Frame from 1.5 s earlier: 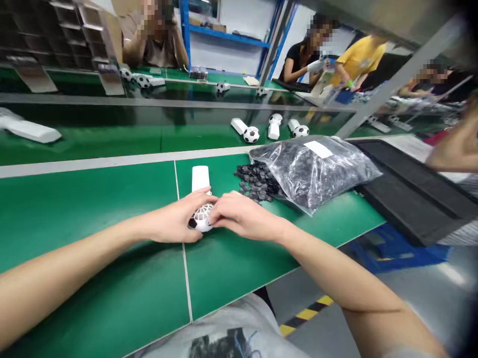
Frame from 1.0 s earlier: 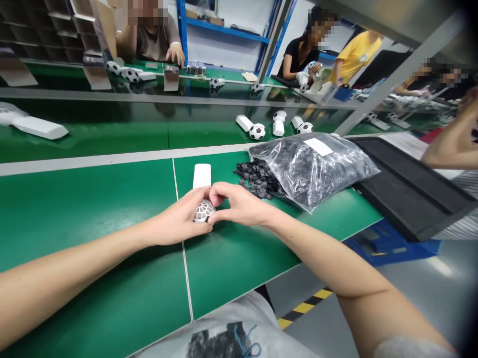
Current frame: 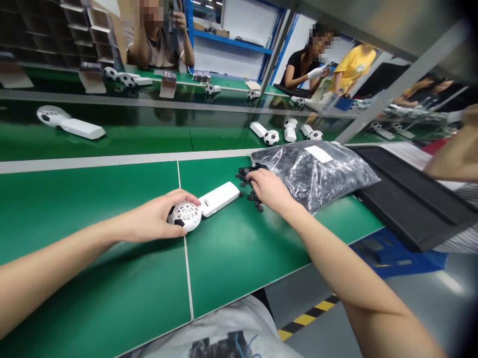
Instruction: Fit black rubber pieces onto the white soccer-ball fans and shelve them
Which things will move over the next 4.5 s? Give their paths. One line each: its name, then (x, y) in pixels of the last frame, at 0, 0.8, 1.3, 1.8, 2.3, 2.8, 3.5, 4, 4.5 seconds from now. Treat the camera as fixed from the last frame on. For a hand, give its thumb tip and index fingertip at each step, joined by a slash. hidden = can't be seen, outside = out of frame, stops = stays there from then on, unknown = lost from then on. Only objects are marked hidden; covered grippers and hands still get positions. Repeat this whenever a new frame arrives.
white soccer-ball fan: (202, 207) (196, 210) (195, 211) (195, 206) (209, 113) (258, 125) stops
black rubber piece: (179, 223) (173, 222) (171, 221) (169, 220) hidden hidden hidden hidden hidden
black rubber piece: (249, 179) (195, 224) (191, 224) (188, 219) hidden hidden hidden hidden hidden
left hand: (187, 229)/(200, 206) (188, 235)/(198, 208) (190, 227)/(198, 212) (182, 230)/(192, 202) (205, 140)/(194, 122) (206, 154)/(202, 142) (215, 172)/(210, 158) unknown
right hand: (253, 181)/(246, 179) (200, 227)/(200, 229) (193, 225)/(198, 223) (244, 198)/(246, 199) (257, 204)/(256, 206) (258, 204)/(254, 200) (260, 202)/(257, 201) (264, 204)/(259, 201) (263, 206)/(258, 205)

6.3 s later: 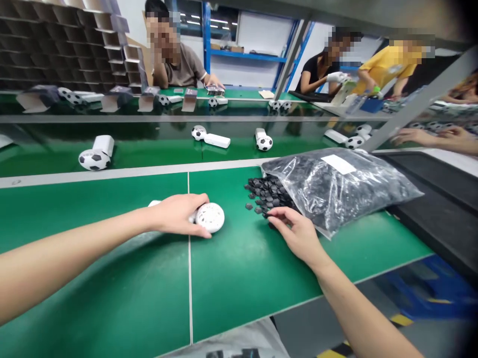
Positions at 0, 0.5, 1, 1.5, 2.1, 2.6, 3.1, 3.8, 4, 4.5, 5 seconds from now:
white soccer-ball fan: (199, 215) hidden (182, 226) (203, 220) (196, 222) (189, 234) (183, 237) hidden hidden hidden hidden
black rubber piece: (266, 215) (222, 227) (219, 223) (219, 227) (203, 224) (203, 224) (203, 224) (203, 223) (203, 223) (202, 223) hidden
black rubber piece: hidden hidden hidden (250, 204) (241, 212) (229, 223) (231, 223) (218, 227) (218, 227) (218, 226) (211, 234)
left hand: (210, 236)/(208, 210) (224, 232)/(225, 196) (221, 227)/(225, 199) (209, 225)/(221, 205) (194, 216)/(221, 201) (207, 231)/(220, 202) (209, 234)/(220, 202) (223, 236)/(220, 203) (222, 234)/(220, 204) (221, 230)/(220, 205) (214, 241)/(225, 212)
right hand: (271, 217)/(268, 215) (226, 229)/(225, 230) (222, 227)/(230, 213) (254, 204)/(253, 205) (251, 205)/(246, 206) (232, 223)/(228, 224) (234, 224)/(229, 220) (221, 229)/(220, 227) (222, 228)/(221, 228) (217, 228)/(222, 212) (253, 194)/(252, 195)

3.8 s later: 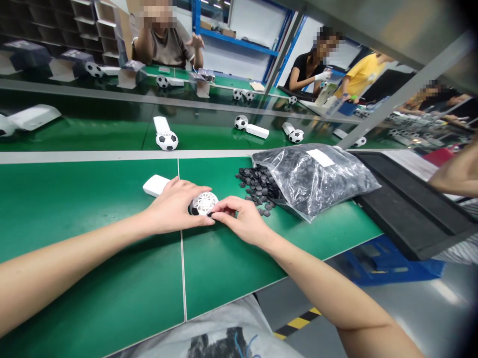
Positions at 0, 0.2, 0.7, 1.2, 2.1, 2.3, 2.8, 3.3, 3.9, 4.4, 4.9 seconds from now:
white soccer-ball fan: (193, 201) (194, 200) (197, 197) (199, 196) (201, 204) (202, 205) (204, 198) (206, 201) (197, 209) (193, 209) (193, 207)
black rubber piece: (211, 214) (211, 214) (210, 213) (203, 221) (192, 221) (192, 221) hidden hidden hidden hidden hidden
black rubber piece: hidden hidden hidden hidden (213, 220) (210, 221) (210, 218) (203, 222) (176, 223) hidden hidden
black rubber piece: hidden hidden hidden hidden hidden hidden hidden (246, 196) (208, 216) (196, 223) (195, 223)
left hand: (215, 222)/(212, 191) (214, 221)/(212, 192) (213, 217)/(211, 193) (206, 227)/(216, 200) (201, 230)/(218, 209) (204, 232)/(218, 209) (212, 224)/(217, 208) (205, 228)/(214, 212) (184, 229)/(203, 203) (197, 228)/(204, 208) (194, 226)/(202, 210)
right hand: (214, 215)/(212, 214) (214, 215)/(214, 215) (210, 215)/(215, 200) (243, 184)/(242, 185) (216, 222)/(215, 223) (217, 221)/(209, 223) (209, 220)/(214, 213) (249, 198)/(246, 196) (211, 221)/(209, 223) (200, 223)/(201, 226) (197, 222)/(203, 222)

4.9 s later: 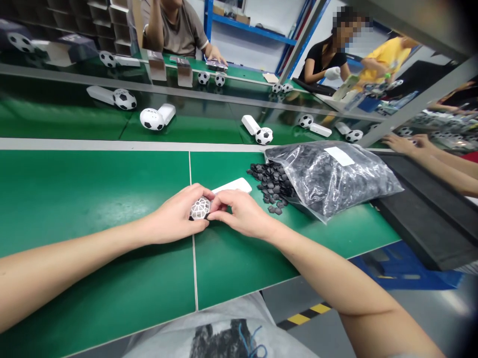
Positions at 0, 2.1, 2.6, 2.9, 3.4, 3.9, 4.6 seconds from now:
white soccer-ball fan: (212, 201) (151, 100) stops
white soccer-ball fan: (157, 117) (203, 115) (215, 160) (227, 206) (216, 209) (210, 202) (210, 202)
black rubber piece: hidden hidden hidden (238, 194) (238, 194) (241, 192) (225, 213)
left hand: (207, 219)/(214, 204) (202, 132)/(207, 121) unknown

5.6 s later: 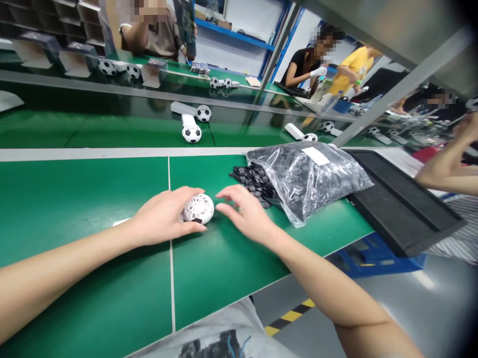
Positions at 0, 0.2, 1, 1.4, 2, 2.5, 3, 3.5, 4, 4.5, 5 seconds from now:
white soccer-ball fan: (190, 211) (191, 215) (189, 208) (190, 208) (190, 209) (190, 207) (194, 207) (198, 206) stops
black rubber piece: (196, 221) (194, 228) (186, 223) hidden hidden hidden hidden hidden hidden hidden hidden
black rubber piece: hidden (237, 198) (226, 214) (218, 220) (206, 224) (204, 222) (196, 228) (188, 228) hidden hidden hidden
black rubber piece: hidden hidden hidden hidden hidden hidden (244, 201) (221, 221) (207, 228) (203, 229) (199, 227)
left hand: (206, 226)/(205, 194) (203, 234)/(214, 201) (205, 235)/(211, 201) (206, 237)/(210, 201) (214, 231)/(212, 205) (212, 231)/(210, 203) (207, 240)/(213, 209) (199, 237)/(215, 212) (212, 238)/(215, 217) (206, 235)/(212, 216) (205, 235)/(207, 207)
right hand: (220, 206)/(217, 196) (238, 200)/(236, 198) (229, 215)/(225, 213) (219, 223)/(218, 225) (208, 224)/(211, 222) (204, 224)/(211, 218) (247, 203)/(243, 201) (225, 220)/(222, 221) (210, 229)/(212, 226) (219, 214)/(223, 214) (246, 208)/(244, 209)

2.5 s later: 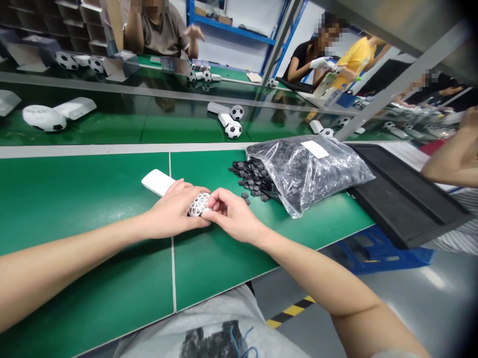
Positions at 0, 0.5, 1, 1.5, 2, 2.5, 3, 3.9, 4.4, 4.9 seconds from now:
white soccer-ball fan: (190, 200) (195, 200) (198, 199) (195, 198) (198, 198) (198, 199) (198, 206) (199, 210) (195, 208) (197, 206)
black rubber piece: (203, 214) (196, 220) (188, 220) hidden hidden hidden hidden hidden hidden hidden
black rubber piece: hidden (243, 196) (219, 212) (206, 219) (202, 221) (199, 219) (177, 222) (175, 221) hidden hidden
black rubber piece: hidden hidden hidden hidden hidden (244, 199) (227, 208) (204, 220) (193, 222) (193, 225)
left hand: (211, 222)/(209, 197) (206, 230)/(212, 202) (199, 228)/(214, 205) (210, 229)/(214, 209) (205, 226)/(211, 209) (205, 226)/(206, 200) (195, 230)/(202, 210) (191, 227)/(200, 206) (195, 227)/(201, 207) (189, 226)/(199, 211)
right hand: (203, 215)/(210, 210) (245, 197)/(242, 196) (223, 211)/(220, 212) (208, 220)/(211, 217) (218, 206)/(222, 206) (244, 201)/(243, 203) (232, 206)/(228, 208) (210, 224)/(205, 224) (198, 222)/(197, 224) (199, 223)/(199, 224)

